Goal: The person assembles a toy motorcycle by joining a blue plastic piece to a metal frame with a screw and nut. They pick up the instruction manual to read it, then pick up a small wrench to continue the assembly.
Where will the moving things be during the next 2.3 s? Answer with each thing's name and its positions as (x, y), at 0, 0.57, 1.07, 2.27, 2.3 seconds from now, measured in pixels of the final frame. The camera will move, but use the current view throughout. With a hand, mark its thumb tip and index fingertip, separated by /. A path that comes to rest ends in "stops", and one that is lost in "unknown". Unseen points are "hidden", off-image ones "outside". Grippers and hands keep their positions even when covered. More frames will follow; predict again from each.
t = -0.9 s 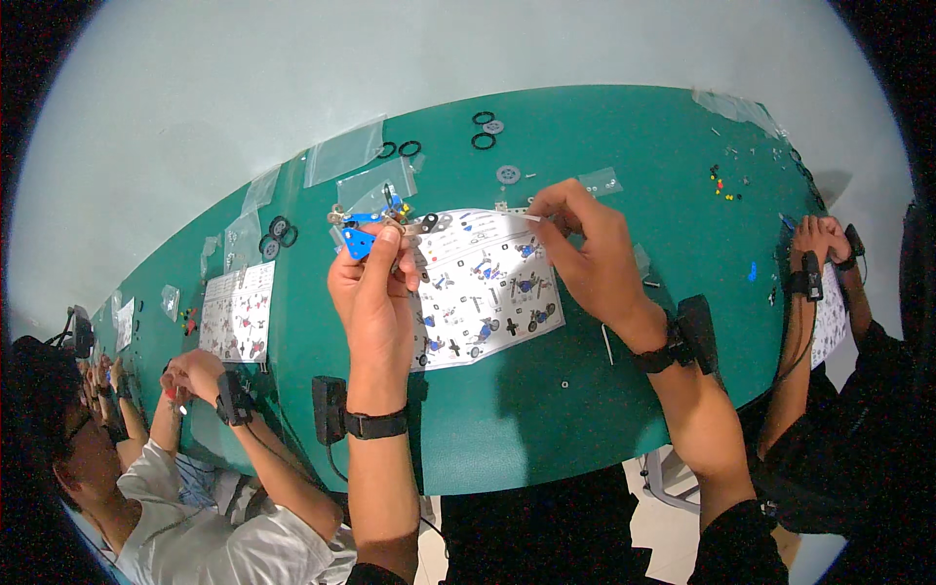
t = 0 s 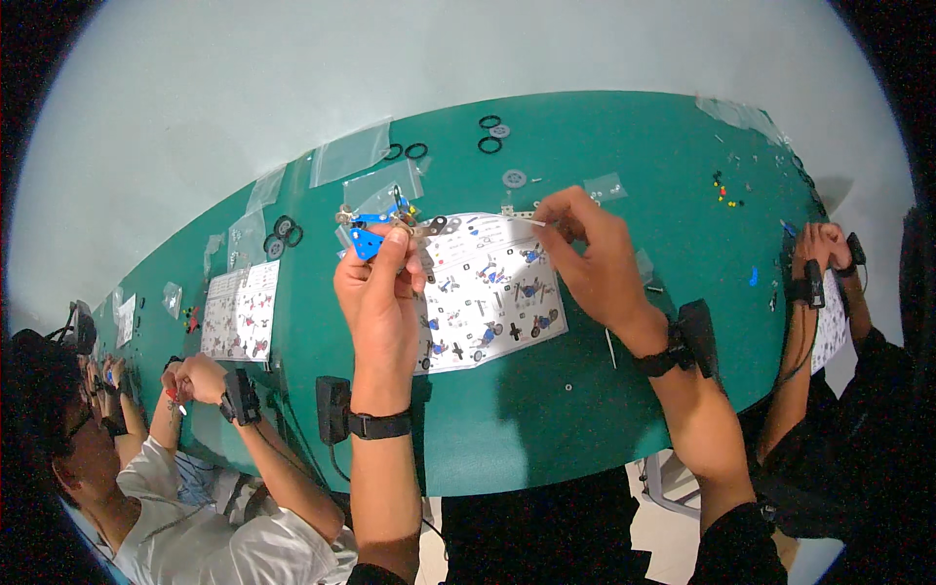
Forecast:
blue and metal toy motorcycle assembly: hidden (387, 227) (393, 228) (412, 228) (413, 227)
right hand: (543, 229)/(546, 217) (545, 230)/(545, 216) (544, 232)/(546, 217) (537, 246)/(531, 227) (537, 247)/(531, 227)

